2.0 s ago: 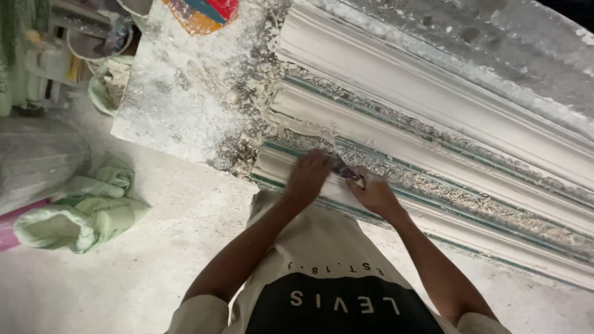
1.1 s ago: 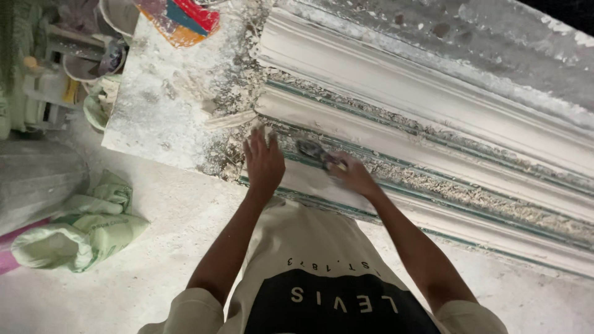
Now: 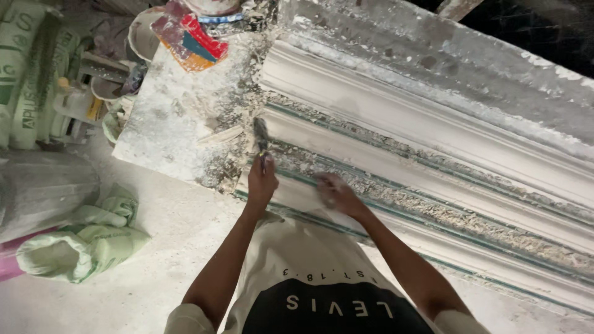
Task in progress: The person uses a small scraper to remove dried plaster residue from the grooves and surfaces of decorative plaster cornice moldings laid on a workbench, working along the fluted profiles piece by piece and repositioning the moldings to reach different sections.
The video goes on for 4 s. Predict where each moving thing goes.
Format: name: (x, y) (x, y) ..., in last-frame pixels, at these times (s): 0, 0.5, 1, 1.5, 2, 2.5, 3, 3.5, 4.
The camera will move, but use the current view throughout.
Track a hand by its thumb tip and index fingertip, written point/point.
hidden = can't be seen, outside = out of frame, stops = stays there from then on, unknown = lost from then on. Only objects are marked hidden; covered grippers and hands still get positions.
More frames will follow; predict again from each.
small metal scraper with purple handle: (262, 144) (252, 105) (255, 96) (266, 90) (260, 83) (246, 92) (253, 93) (252, 91) (263, 94)
left hand: (269, 158)/(272, 162) (257, 121)/(251, 113) (257, 101)/(255, 87) (267, 96)/(265, 91) (258, 91)/(257, 84) (247, 106)/(244, 90) (251, 107)/(249, 94) (250, 106)/(249, 93) (256, 110)/(257, 98)
right hand: (320, 184)/(316, 177) (351, 164)/(350, 156) (291, 94)/(294, 72) (278, 86)/(286, 62) (276, 79)/(271, 58) (261, 72)/(272, 61) (261, 70)/(274, 68) (261, 69)/(274, 68) (270, 64)/(276, 73)

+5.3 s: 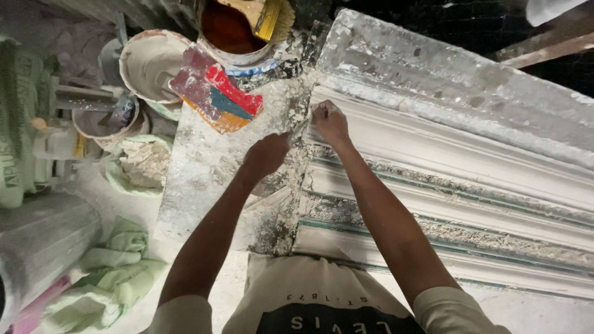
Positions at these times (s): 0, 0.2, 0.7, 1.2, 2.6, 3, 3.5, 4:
small metal scraper with purple handle: (295, 133) (294, 133) (300, 131) (300, 129) (290, 121) (298, 125) (305, 119) (310, 99)
left hand: (289, 144)/(290, 135) (288, 140)/(289, 132) (291, 145)/(289, 145) (297, 137)/(291, 138) (287, 129)/(285, 129) (294, 131)/(290, 129) (299, 121)/(295, 124) (304, 107)/(298, 109)
right hand: (310, 98)/(314, 104) (310, 100)/(312, 104) (313, 104)/(313, 109) (315, 104)/(314, 106) (313, 109)/(314, 111) (318, 111)/(318, 115) (317, 115)/(317, 116) (315, 116)/(315, 115)

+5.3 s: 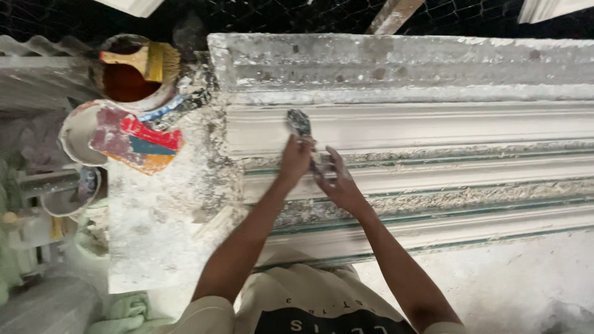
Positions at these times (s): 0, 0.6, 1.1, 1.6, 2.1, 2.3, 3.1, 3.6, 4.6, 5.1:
small metal scraper with purple handle: (302, 133) (367, 102) (336, 106) (315, 107) (315, 107) (271, 107) (281, 105) (276, 113) (332, 111) (356, 109)
left hand: (309, 137)/(308, 139) (359, 108)/(354, 100) (326, 112)/(323, 109) (310, 112)/(306, 111) (303, 110)/(299, 106) (257, 112)/(254, 108) (267, 107)/(265, 106) (270, 124)/(256, 119) (314, 112)/(319, 107) (340, 108)/(341, 106)
right hand: (319, 177)/(330, 151) (378, 112)/(372, 100) (353, 112)/(343, 102) (326, 116)/(320, 105) (319, 114)/(314, 106) (277, 112)/(271, 101) (286, 111)/(278, 101) (287, 122)/(292, 122) (439, 157)/(446, 146) (437, 163)/(441, 150)

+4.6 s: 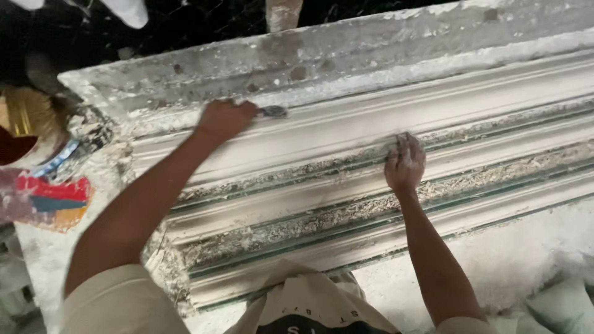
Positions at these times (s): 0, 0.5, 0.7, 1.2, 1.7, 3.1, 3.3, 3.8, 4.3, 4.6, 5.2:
small metal scraper with purple handle: (265, 111) (292, 105) (318, 97) (340, 89) (351, 85) (369, 82) (428, 72) (377, 84) (454, 62) (402, 79) (418, 79)
left hand: (244, 117)/(250, 110) (272, 107)/(275, 104) (302, 98)/(303, 97) (321, 89)/(325, 87) (331, 84)/(335, 79) (357, 85)/(365, 76) (413, 68)/(418, 64) (356, 87)/(362, 77) (444, 55)/(450, 52) (390, 79)/(398, 69) (405, 80)/(413, 69)
right hand: (394, 145)/(400, 131) (394, 151)/(397, 136) (393, 150)/(395, 137) (374, 156)/(382, 138) (484, 118)/(495, 102) (479, 121)/(490, 106) (480, 120)/(492, 104) (479, 122)/(491, 105) (468, 130)/(479, 111) (543, 110)/(555, 97) (549, 112)/(561, 95)

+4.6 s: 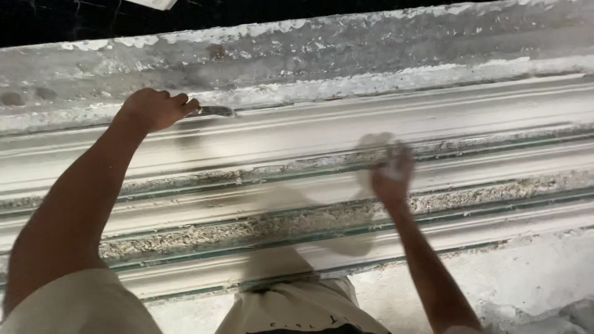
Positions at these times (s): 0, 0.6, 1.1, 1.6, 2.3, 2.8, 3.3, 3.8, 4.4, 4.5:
small metal scraper with purple handle: (209, 110) (227, 111) (267, 103) (276, 102) (264, 103) (312, 97) (372, 91) (305, 98) (351, 95) (332, 100)
left hand: (185, 110)/(205, 99) (203, 112)/(222, 101) (243, 105)/(254, 94) (257, 100)/(260, 93) (246, 104)/(254, 98) (291, 97)/(300, 91) (361, 90)/(362, 90) (286, 97)/(299, 91) (328, 99)/(345, 88) (307, 102)/(324, 91)
right hand: (379, 156)/(389, 143) (390, 158)/(403, 141) (395, 154)/(402, 138) (394, 154)/(405, 137) (394, 158)/(403, 141) (393, 159)/(404, 142) (392, 158)/(402, 142) (382, 158)/(396, 141) (407, 164)/(412, 145) (467, 149)/(473, 132)

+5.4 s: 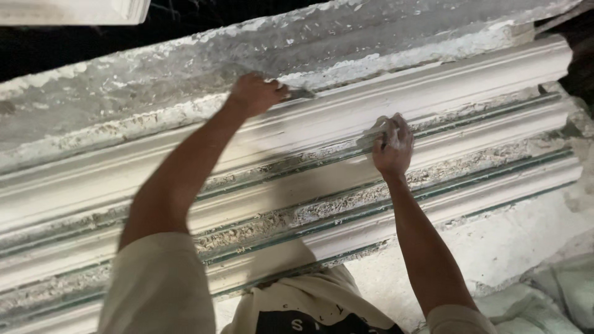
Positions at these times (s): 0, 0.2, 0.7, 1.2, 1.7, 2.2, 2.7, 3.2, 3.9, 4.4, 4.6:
small metal scraper with purple handle: (295, 93) (294, 92) (339, 86) (332, 84) (355, 79) (329, 85) (390, 71) (415, 72) (387, 180) (441, 190) (491, 199)
left hand: (272, 101)/(289, 88) (271, 98)/(283, 88) (320, 89)/(326, 83) (315, 83)/(318, 77) (336, 82)/(341, 73) (321, 88)/(316, 77) (372, 75)/(379, 67) (393, 86)/(399, 69) (383, 197)/(377, 180) (437, 212)/(434, 198) (474, 225)/(479, 211)
right hand: (382, 137)/(389, 118) (382, 136)/(390, 117) (381, 141)/(391, 120) (375, 138)/(388, 121) (360, 141)/(379, 122) (464, 117)/(488, 98) (480, 116)/(491, 96) (480, 114)/(487, 96) (449, 151)/(450, 134) (445, 217)/(430, 201) (481, 226)/(466, 195)

